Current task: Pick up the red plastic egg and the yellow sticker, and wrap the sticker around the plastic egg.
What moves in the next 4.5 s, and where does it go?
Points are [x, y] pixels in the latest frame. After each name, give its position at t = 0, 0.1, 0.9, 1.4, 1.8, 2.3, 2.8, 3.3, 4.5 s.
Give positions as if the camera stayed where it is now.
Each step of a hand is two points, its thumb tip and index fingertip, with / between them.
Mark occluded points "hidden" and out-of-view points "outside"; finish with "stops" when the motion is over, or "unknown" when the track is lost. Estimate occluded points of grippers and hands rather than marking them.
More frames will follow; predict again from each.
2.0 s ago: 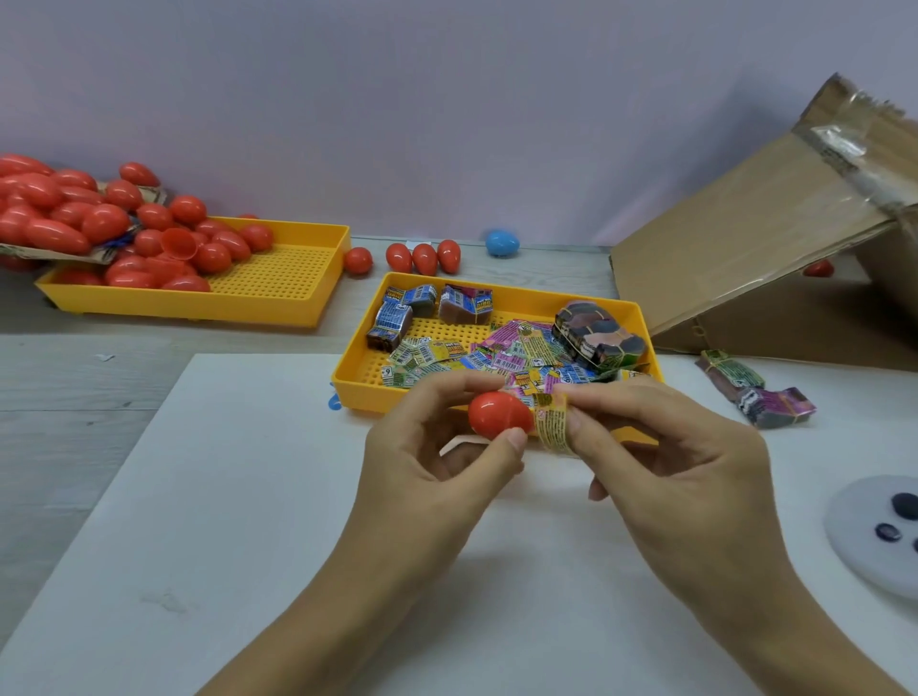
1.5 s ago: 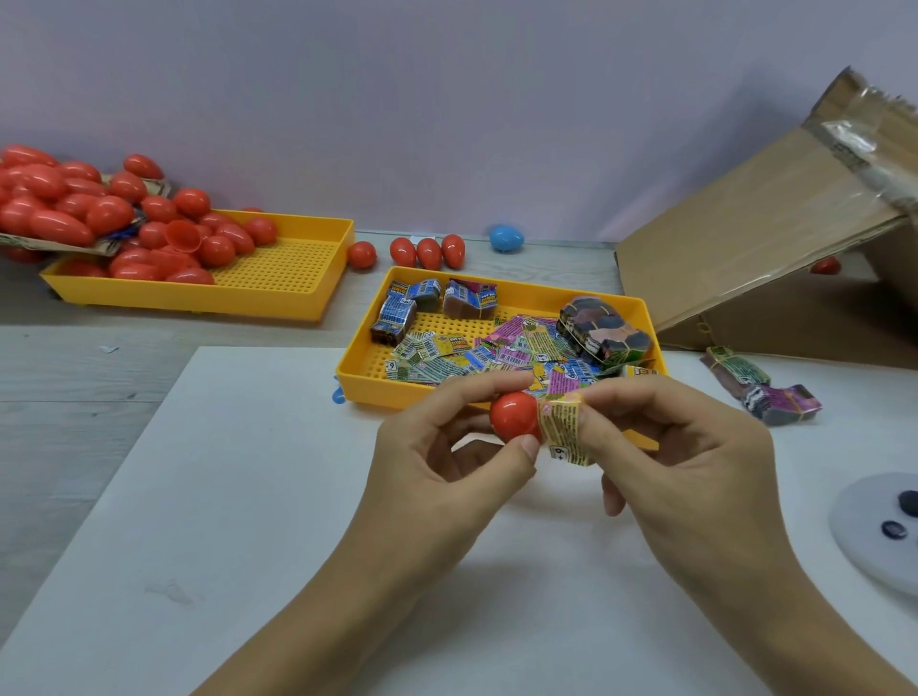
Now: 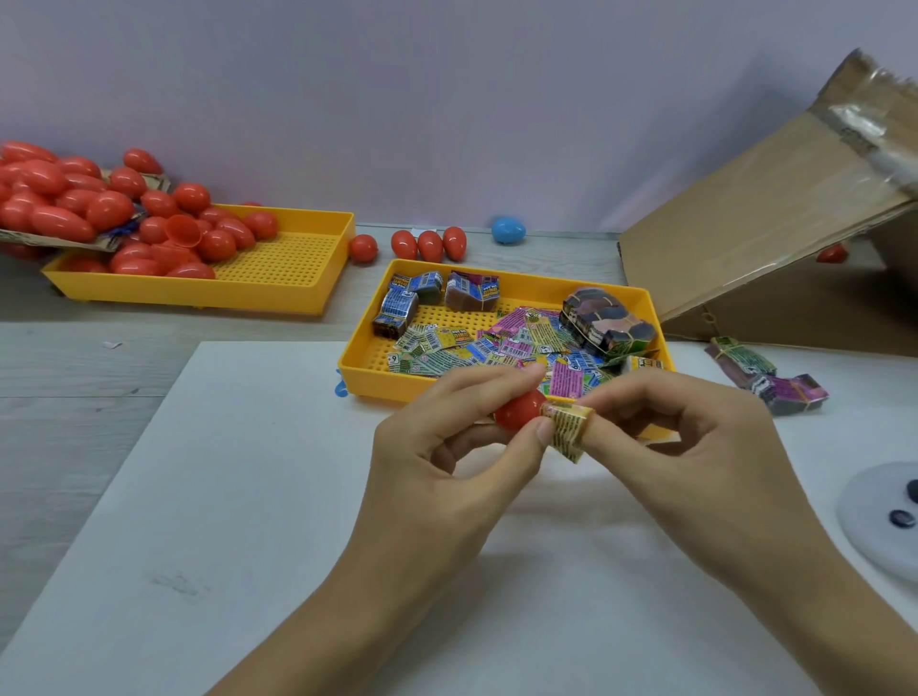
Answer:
yellow sticker sleeve: [567, 428] [569, 432] [570, 420] [574, 416] [568, 416] [564, 425] [570, 427] [562, 437] [554, 444]
left hand: [544, 428]/[548, 363] [545, 430]/[549, 366] [554, 428]/[546, 352] [548, 433]/[546, 346] [547, 435]/[535, 343] [541, 438]/[542, 354] [542, 428]/[549, 364] [533, 419]/[556, 359] [534, 424]/[557, 363]
right hand: [559, 424]/[567, 426] [571, 428]/[581, 430] [560, 423]/[540, 414] [582, 415]/[552, 415] [580, 407]/[562, 388] [575, 408]/[576, 377] [585, 411]/[574, 381] [576, 412]/[562, 384] [572, 423]/[558, 408]

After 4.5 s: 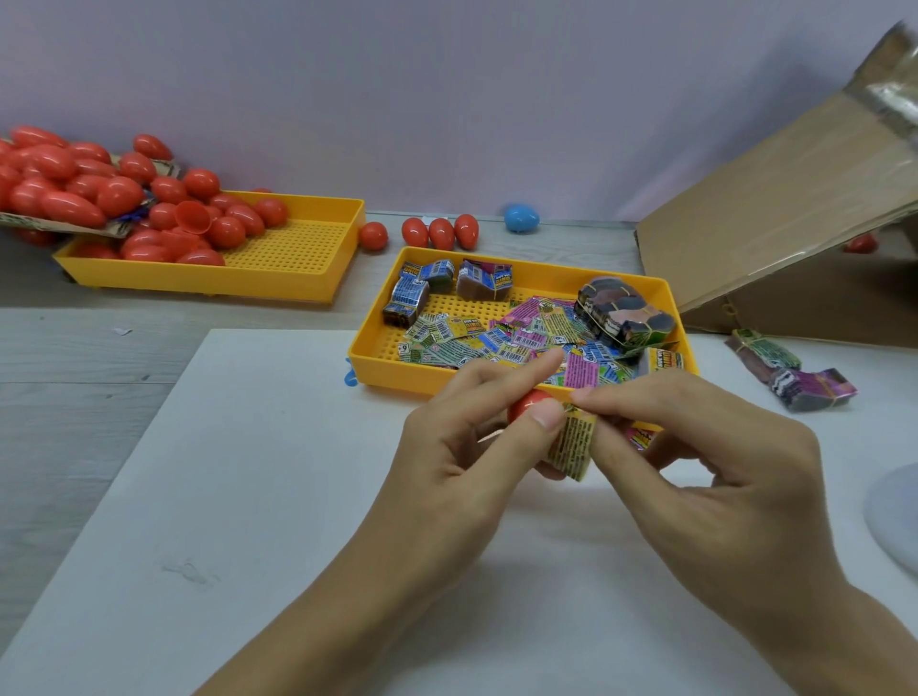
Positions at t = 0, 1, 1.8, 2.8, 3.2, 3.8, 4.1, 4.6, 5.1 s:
red plastic egg: [534, 412] [526, 384] [538, 380] [572, 402] [576, 388] [534, 389] [527, 392] [553, 400] [556, 405]
yellow sticker sleeve: [571, 438] [562, 405] [565, 401] [592, 415] [597, 389] [550, 387] [546, 398] [562, 428] [561, 407]
left hand: [550, 417]/[574, 354] [541, 401]/[539, 323] [542, 396]/[540, 322] [569, 437]/[552, 343] [547, 402]/[552, 339] [558, 402]/[543, 339] [543, 402]/[529, 341] [547, 425]/[559, 374] [562, 437]/[550, 347]
right hand: [590, 416]/[575, 400] [602, 393]/[552, 369] [615, 392]/[552, 358] [608, 394]/[546, 401] [591, 422]/[603, 318] [557, 429]/[547, 365] [569, 434]/[551, 397] [576, 411]/[537, 399] [598, 414]/[565, 373]

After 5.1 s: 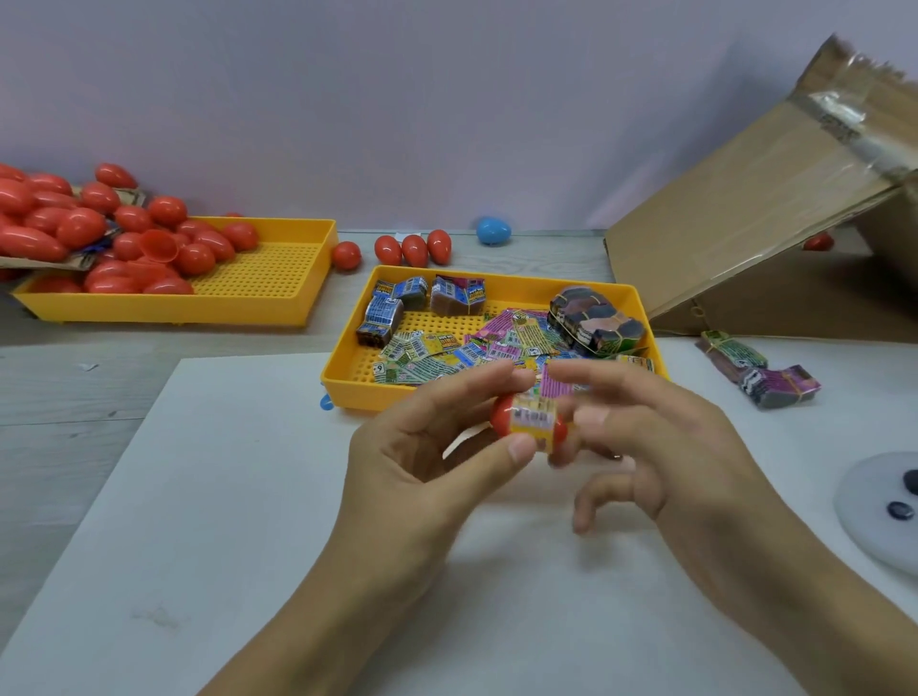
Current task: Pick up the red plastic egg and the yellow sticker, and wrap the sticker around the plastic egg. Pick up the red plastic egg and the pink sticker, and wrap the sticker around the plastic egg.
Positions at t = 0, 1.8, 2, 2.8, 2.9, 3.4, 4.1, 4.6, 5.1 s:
red plastic egg: [528, 420] outside outside hidden hidden hidden hidden hidden hidden
yellow sticker sleeve: [532, 422] outside outside hidden hidden hidden hidden hidden hidden
red plastic egg: hidden hidden hidden hidden hidden [497, 399] [509, 442] [502, 422] [498, 434]
left hand: [534, 452]/[517, 363] [500, 443]/[504, 373] [505, 438]/[503, 389] [226, 269]/[208, 250] [210, 259]/[209, 247] [465, 372]/[489, 369] [462, 398]/[520, 424] [493, 463]/[456, 421] [499, 461]/[492, 404]

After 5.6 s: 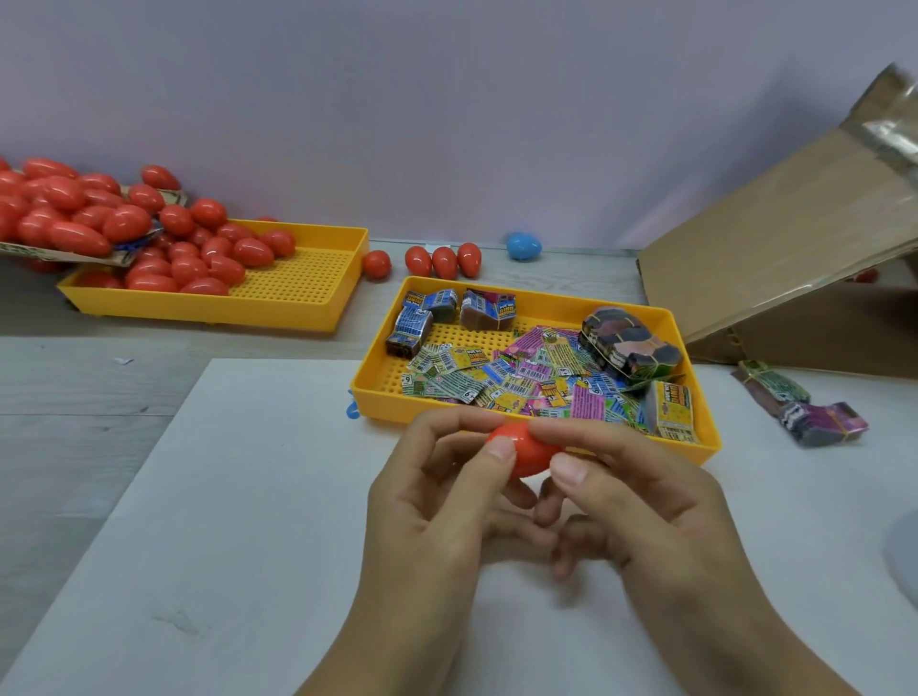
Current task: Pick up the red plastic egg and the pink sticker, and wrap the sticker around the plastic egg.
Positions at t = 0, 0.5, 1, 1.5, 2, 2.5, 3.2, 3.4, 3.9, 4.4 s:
red plastic egg: [522, 448] [536, 441] [509, 432] [504, 440] [508, 443] [495, 458] [481, 450] [482, 453] [483, 464] [496, 478]
pink sticker sleeve: [588, 405] [588, 405] [588, 405] [584, 422] [578, 443] [557, 464] [521, 443] [536, 427] [544, 447] [557, 470]
left hand: [526, 459]/[525, 432] [528, 483]/[514, 413] [547, 471]/[499, 404] [539, 465]/[501, 397] [513, 449]/[549, 422] [532, 465]/[549, 470] [528, 461]/[526, 454] [541, 473]/[531, 463] [553, 481]/[549, 475] [563, 501]/[563, 502]
right hand: [536, 484]/[523, 427] [559, 462]/[533, 414] [568, 449]/[557, 411] [580, 442]/[589, 436] [578, 447]/[556, 456] [549, 478]/[528, 427] [547, 502]/[519, 466] [551, 500]/[522, 474] [535, 481]/[532, 457] [566, 473]/[564, 440]

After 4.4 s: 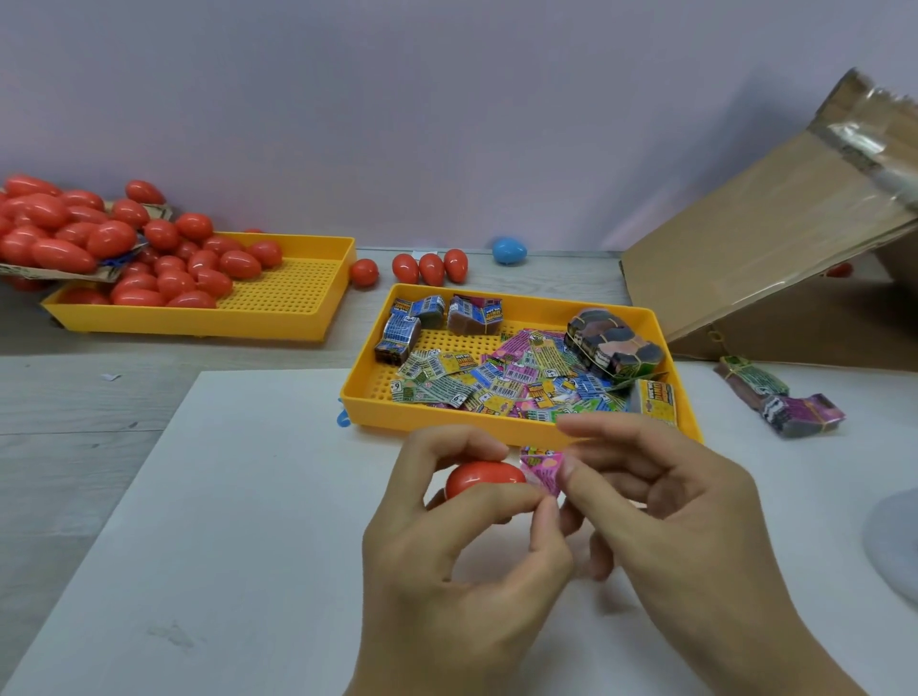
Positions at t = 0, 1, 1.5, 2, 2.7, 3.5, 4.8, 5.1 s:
red plastic egg: [485, 481] [466, 486] [454, 479] [467, 489] [482, 476] [499, 461] [510, 473] [494, 467]
pink sticker sleeve: [544, 471] [560, 473] [549, 476] [552, 478] [543, 488] [558, 476] [550, 490] [532, 488]
left hand: [550, 501]/[550, 502] [544, 480]/[539, 480] [517, 478]/[519, 465] [553, 487]/[553, 457] [493, 499]/[524, 484] [528, 497]/[519, 390] [534, 498]/[533, 406] [524, 475]/[510, 397]
right hand: [554, 474]/[549, 441] [557, 474]/[548, 449] [540, 500]/[532, 485] [551, 480]/[542, 469] [551, 482]/[547, 464] [568, 468]/[548, 449] [554, 482]/[541, 470] [547, 491]/[533, 461]

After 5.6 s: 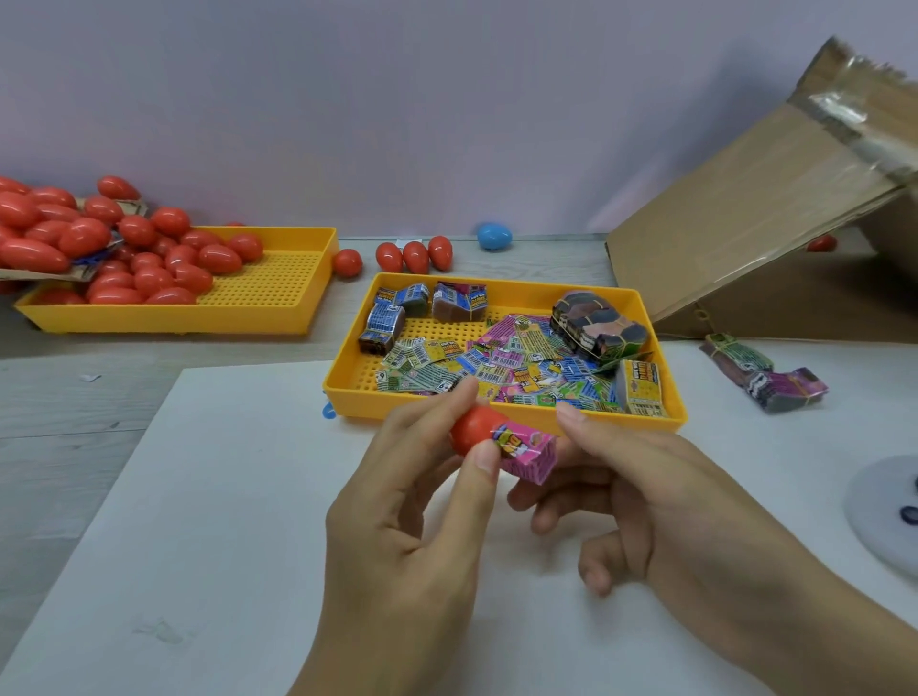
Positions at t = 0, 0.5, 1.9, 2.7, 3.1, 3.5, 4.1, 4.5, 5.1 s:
red plastic egg: [480, 432] [505, 442] [492, 464] [491, 454] [492, 450] [494, 440] [523, 452] stops
pink sticker sleeve: [525, 451] [548, 471] [536, 470] [535, 472] [535, 467] [539, 454] [566, 465] [561, 464] [556, 467]
left hand: [486, 457]/[480, 379] [511, 464]/[502, 391] [502, 451]/[506, 402] [518, 474]/[506, 389] [529, 475]/[504, 389] [523, 467]/[503, 393] [535, 485]/[517, 410] [534, 486]/[517, 394] [529, 475]/[520, 399]
right hand: [556, 414]/[502, 479] [538, 436]/[499, 483] [544, 458]/[526, 437] [539, 462]/[520, 442] [539, 462]/[521, 440] [554, 456]/[527, 434] [558, 412]/[504, 430] [542, 439]/[501, 436] [549, 439]/[500, 434]

